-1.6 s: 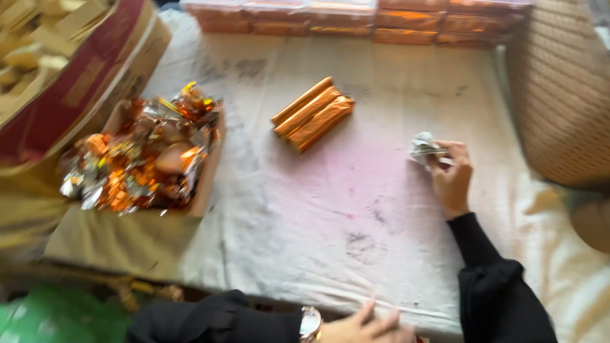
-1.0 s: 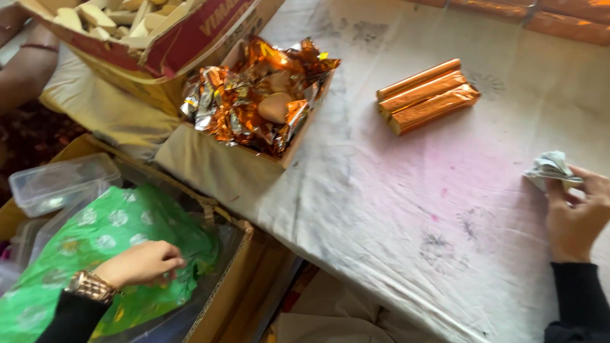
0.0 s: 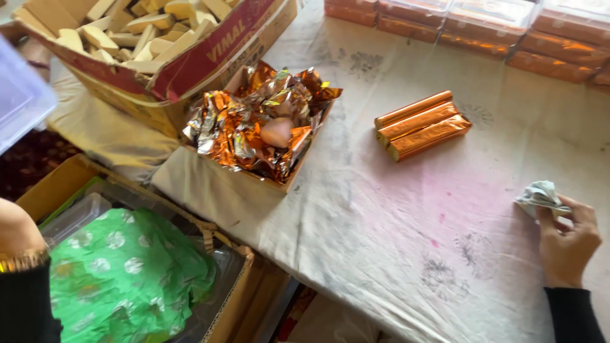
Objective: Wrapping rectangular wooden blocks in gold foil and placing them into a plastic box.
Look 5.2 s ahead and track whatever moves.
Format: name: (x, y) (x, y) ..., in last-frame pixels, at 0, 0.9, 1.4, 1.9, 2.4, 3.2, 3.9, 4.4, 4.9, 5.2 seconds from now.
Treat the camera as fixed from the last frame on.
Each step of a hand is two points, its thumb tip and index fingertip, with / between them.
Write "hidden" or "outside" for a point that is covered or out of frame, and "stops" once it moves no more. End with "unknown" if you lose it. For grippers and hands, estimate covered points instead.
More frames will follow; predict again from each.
clear plastic box with hinged lid: (193, 209) (513, 218) (513, 218) (527, 200) (528, 190) (535, 197) (527, 195) (536, 203) (489, 166) (510, 176)
crumpled white cloth: (540, 198) outside outside (607, 219) (558, 206) (553, 215) hidden hidden hidden hidden
right hand: (541, 207)/(556, 202) outside outside (602, 230)/outside (536, 219)/(574, 211) (559, 221)/(556, 215) (603, 224)/outside (589, 223)/(602, 212) (501, 230)/(525, 208) (488, 230)/(516, 232)

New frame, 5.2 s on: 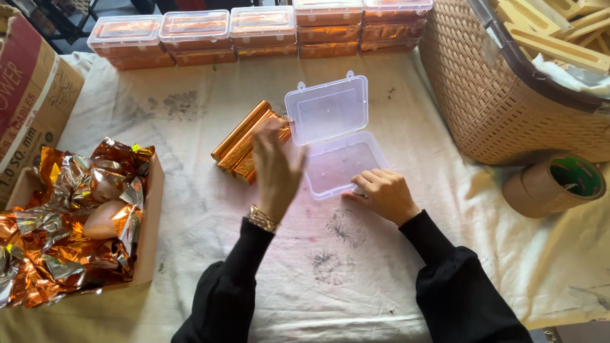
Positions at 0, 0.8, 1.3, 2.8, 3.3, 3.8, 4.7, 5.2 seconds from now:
crumpled white cloth: hidden (312, 179) (317, 165) (343, 156) (344, 154) (341, 177) (312, 169) (309, 177)
left hand: (309, 149)/(288, 123) (323, 194)/(300, 151) stops
right hand: (342, 195)/(360, 185) (319, 177)/(308, 167) (324, 177)/(315, 170) (349, 160)/(340, 159) (347, 161)/(343, 156) (330, 170)/(336, 179) (314, 181)/(316, 176) (312, 186)/(313, 181)

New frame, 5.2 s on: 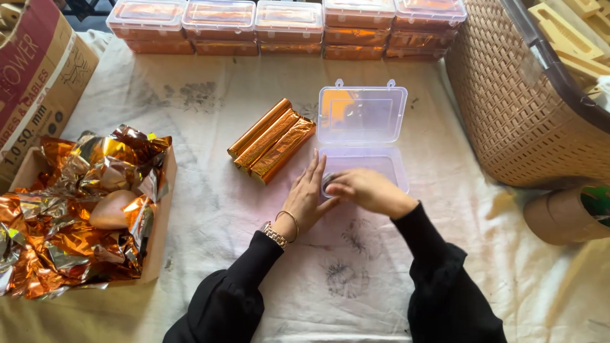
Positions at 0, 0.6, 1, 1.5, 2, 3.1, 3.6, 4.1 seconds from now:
crumpled white cloth: (329, 184) (357, 165) (329, 181) (333, 165) hidden (363, 163) (363, 168) (350, 184)
right hand: (332, 193)/(331, 188) (342, 179)/(346, 181) (327, 191)/(330, 183) (323, 191)/(331, 168) (347, 175)/(356, 183) (342, 179)/(355, 171) (343, 179)/(357, 172) (347, 179)/(355, 185)

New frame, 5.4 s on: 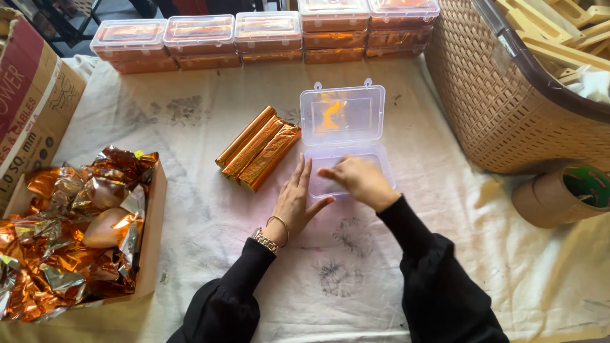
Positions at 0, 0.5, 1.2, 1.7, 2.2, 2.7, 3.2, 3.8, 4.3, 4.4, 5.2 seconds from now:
crumpled white cloth: hidden (320, 190) (326, 182) (321, 182) (359, 187) (342, 160) (348, 182) (330, 164) (326, 170) (329, 175) (395, 141)
right hand: (324, 180)/(329, 180) (326, 207)/(320, 189) (337, 181)/(334, 171) (331, 179)/(317, 175) (363, 178)/(363, 175) (343, 175)/(335, 171) (353, 182)/(339, 181) (337, 179)/(325, 171) (330, 185)/(320, 181) (342, 188)/(330, 187) (377, 145)/(375, 139)

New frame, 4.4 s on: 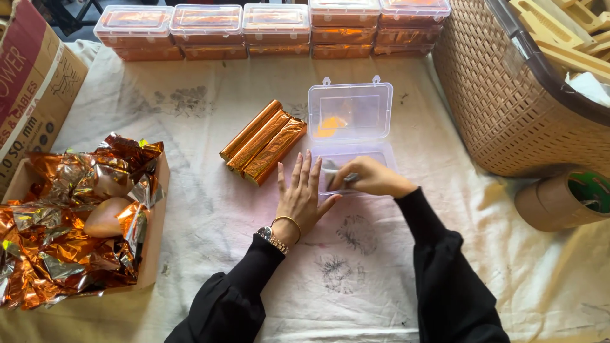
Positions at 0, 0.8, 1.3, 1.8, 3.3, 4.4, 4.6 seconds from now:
crumpled white cloth: (333, 172) (400, 139) (422, 150) stops
gold foil-wrapped block: (272, 149) (272, 149) (272, 149) (276, 142) (291, 130) (365, 175) (362, 176)
left hand: (338, 196)/(315, 156) (341, 194)/(317, 155) (298, 163)/(288, 143) (279, 158)/(276, 150) (281, 155)/(265, 126) (341, 186)/(352, 158) (339, 184)/(349, 158)
right hand: (347, 185)/(334, 184) (383, 143)/(381, 137) (330, 197)/(331, 183) (328, 198)/(329, 182) (330, 204)/(334, 181) (374, 187)/(378, 155) (374, 186)/(376, 157)

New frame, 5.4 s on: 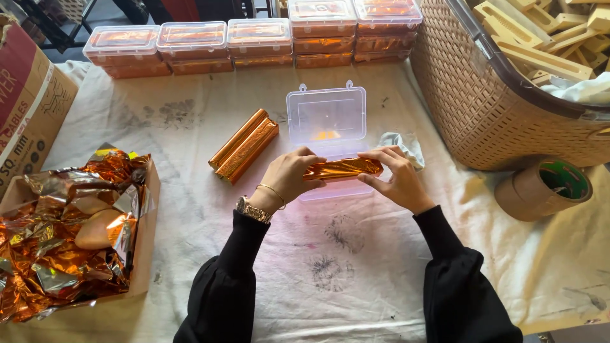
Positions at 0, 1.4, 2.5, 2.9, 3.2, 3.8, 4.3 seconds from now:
gold foil-wrapped block: (341, 170) (333, 174) (330, 174) stops
gold foil-wrapped block: (243, 146) (243, 146) (243, 146) (248, 139) (248, 138) (251, 138) (257, 128)
left hand: (323, 183)/(324, 161) (311, 186)/(315, 170) (313, 182)/(308, 155) (260, 153)/(244, 147) (258, 155)/(238, 145) (257, 159)/(239, 142) (262, 136)/(247, 127)
right hand: (359, 178)/(360, 154) (350, 193)/(351, 157) (347, 189)/(355, 160) (354, 172)/(366, 146) (369, 124)/(386, 100) (441, 85)/(460, 61) (359, 112)/(377, 73)

